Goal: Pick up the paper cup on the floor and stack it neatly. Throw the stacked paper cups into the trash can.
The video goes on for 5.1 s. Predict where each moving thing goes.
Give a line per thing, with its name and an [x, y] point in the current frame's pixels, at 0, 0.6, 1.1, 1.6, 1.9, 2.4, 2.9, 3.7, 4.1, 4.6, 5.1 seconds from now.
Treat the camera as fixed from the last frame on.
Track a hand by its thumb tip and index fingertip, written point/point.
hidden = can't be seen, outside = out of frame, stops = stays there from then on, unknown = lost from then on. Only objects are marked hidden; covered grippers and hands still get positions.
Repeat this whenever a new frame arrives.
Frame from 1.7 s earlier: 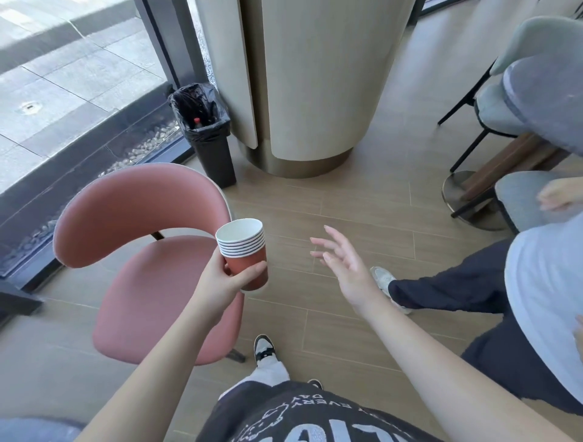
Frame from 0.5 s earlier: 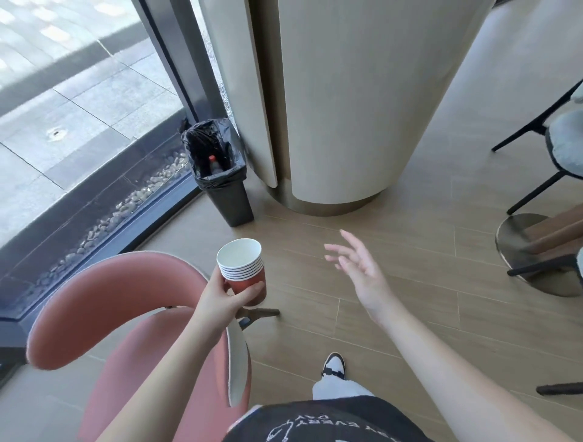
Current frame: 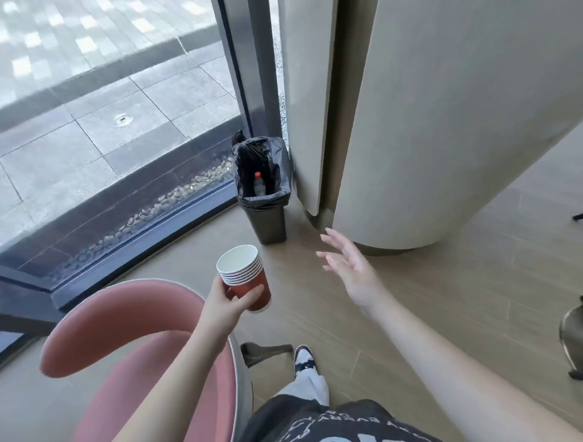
stack of red paper cups: [245, 278] [244, 180] [236, 135] [242, 116] [243, 129] [241, 139] [241, 139] hidden hidden hidden hidden
left hand: [263, 293]/[244, 269] [261, 187]/[241, 176] [253, 141]/[231, 129] [253, 118]/[238, 112] [242, 120]/[226, 118] [217, 123]/[217, 122] [191, 126]/[190, 127] [41, 200]/[32, 203] [22, 270]/outside [190, 349]/[173, 372] [369, 438]/outside
right hand: [329, 258]/[325, 232] [318, 172]/[314, 155] [286, 112]/[281, 97] [291, 101]/[288, 89] [274, 93]/[274, 82] [261, 93]/[257, 81] [238, 100]/[231, 90] [87, 134]/[71, 134] [37, 189]/[20, 201] [85, 283]/[58, 306] [231, 416]/outside

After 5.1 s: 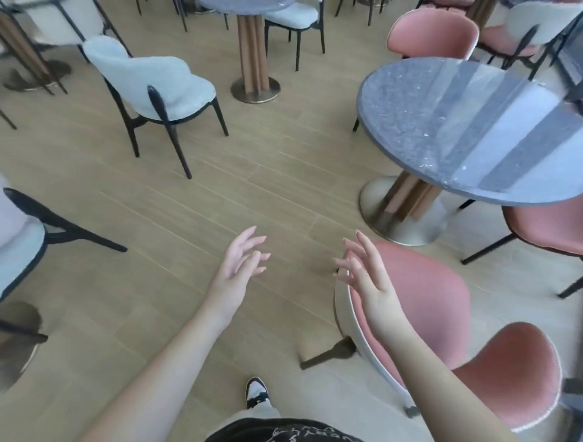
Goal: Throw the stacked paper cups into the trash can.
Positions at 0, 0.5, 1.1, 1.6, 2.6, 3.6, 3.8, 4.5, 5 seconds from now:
left hand: [256, 248]/[254, 227] [193, 176]/[195, 158] [221, 94]/[221, 80] [233, 34]/[232, 27] outside outside outside outside outside
right hand: [353, 259]/[356, 232] [288, 178]/[288, 160] [285, 85]/[284, 76] [284, 40]/[289, 32] outside outside outside outside outside

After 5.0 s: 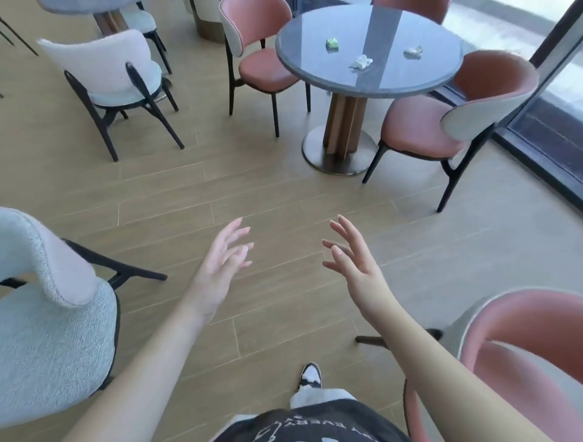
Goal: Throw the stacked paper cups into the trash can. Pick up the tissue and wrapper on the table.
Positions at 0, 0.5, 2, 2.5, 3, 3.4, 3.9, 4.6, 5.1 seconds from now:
crumpled white tissue: [362, 63] [362, 63] [362, 63] [362, 63] [364, 73] [364, 61] [370, 34] [380, 36] [361, 30]
clear plastic wrapper: [413, 52] [413, 52] [413, 52] [413, 52] [413, 52] [413, 52] [413, 50] [407, 67] [379, 49]
left hand: [243, 244]/[242, 220] [259, 132]/[257, 122] [366, 22]/[365, 22] [374, 42]/[374, 33] [366, 75]/[365, 72] [363, 60]/[368, 57] [378, 35]/[378, 32] [379, 29]/[384, 29] [362, 29]/[368, 23]
right hand: [337, 248]/[340, 218] [319, 131]/[324, 110] [395, 40]/[400, 30] [403, 33]/[407, 26] [421, 27]/[423, 22] [416, 26]/[418, 17] [419, 43]/[419, 41] [412, 60]/[412, 55] [383, 40]/[388, 42]

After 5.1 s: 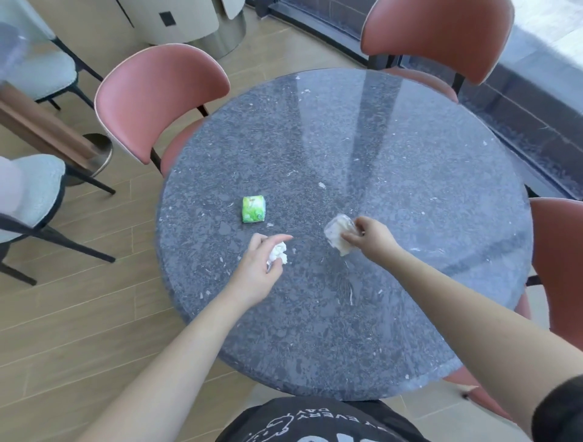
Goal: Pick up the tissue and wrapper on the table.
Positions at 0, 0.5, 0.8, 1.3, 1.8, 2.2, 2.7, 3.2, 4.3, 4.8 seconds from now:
crumpled white tissue: [278, 254] [208, 242] [192, 248] [176, 245] [160, 258] [112, 314] [8, 328] outside outside outside
clear plastic wrapper: [341, 232] [260, 212] [255, 206] [257, 211] [239, 226] [207, 266] [99, 292] [29, 274] [29, 150] [35, 120]
green snack wrapper: [253, 209] [253, 209] [252, 217] [251, 220] [232, 233] [197, 279] [80, 308] [5, 287] [10, 151] [17, 119]
left hand: [278, 258]/[292, 238] [207, 244]/[211, 221] [189, 246]/[197, 226] [178, 244]/[181, 226] [157, 250]/[163, 243] [108, 313]/[114, 301] outside outside outside outside
right hand: [343, 234]/[354, 237] [255, 210]/[261, 217] [246, 200]/[260, 201] [246, 211]/[267, 203] [222, 226]/[228, 224] [184, 274]/[192, 266] [62, 302]/[74, 293] outside outside/[6, 138] [8, 112]/[11, 107]

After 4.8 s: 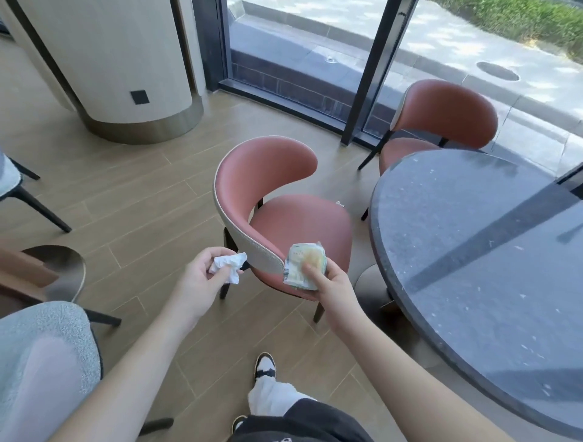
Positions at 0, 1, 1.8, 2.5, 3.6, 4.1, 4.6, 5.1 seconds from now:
crumpled white tissue: [229, 265] [101, 162] [132, 80] [192, 51] [283, 52] [327, 69] [361, 95] [361, 145]
clear plastic wrapper: [305, 265] [168, 158] [179, 98] [219, 75] [291, 79] [325, 90] [355, 101] [364, 140]
green snack wrapper: [304, 272] [168, 163] [178, 101] [216, 77] [288, 79] [322, 90] hidden hidden
left hand: [227, 268]/[235, 257] [101, 169]/[104, 153] [132, 84]/[135, 77] [190, 54]/[194, 49] [282, 52]/[285, 52] [326, 70]/[327, 68] [360, 96]/[361, 93] [359, 144]/[361, 147]
right hand: [304, 266]/[298, 258] [165, 157]/[164, 155] [181, 101]/[177, 93] [219, 76]/[219, 73] [291, 78]/[293, 78] [325, 89]/[328, 91] [356, 98]/[357, 104] [364, 141]/[366, 139]

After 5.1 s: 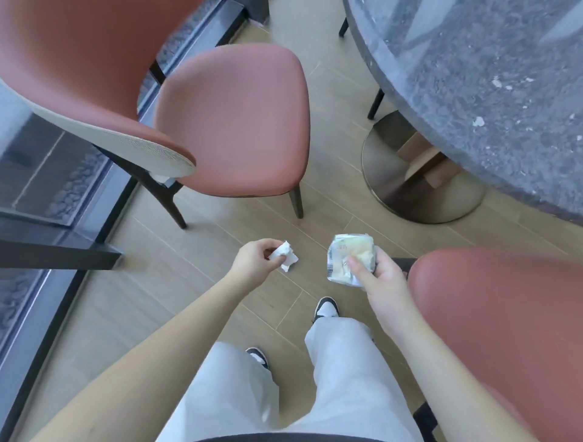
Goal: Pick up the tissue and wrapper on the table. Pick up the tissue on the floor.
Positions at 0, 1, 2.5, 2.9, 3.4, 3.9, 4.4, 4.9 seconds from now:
crumpled white tissue: [281, 252] [290, 263] [283, 278] outside hidden hidden hidden hidden
clear plastic wrapper: [351, 259] [313, 245] [365, 269] outside hidden hidden hidden hidden
small crumpled white tissue: [290, 262] [287, 256] [293, 274] outside hidden hidden hidden hidden
left hand: [281, 258]/[286, 250] [291, 266]/[288, 260] [283, 282]/[298, 287] outside unknown
right hand: [348, 258]/[345, 253] [312, 246]/[310, 242] [359, 269]/[356, 259] outside unknown

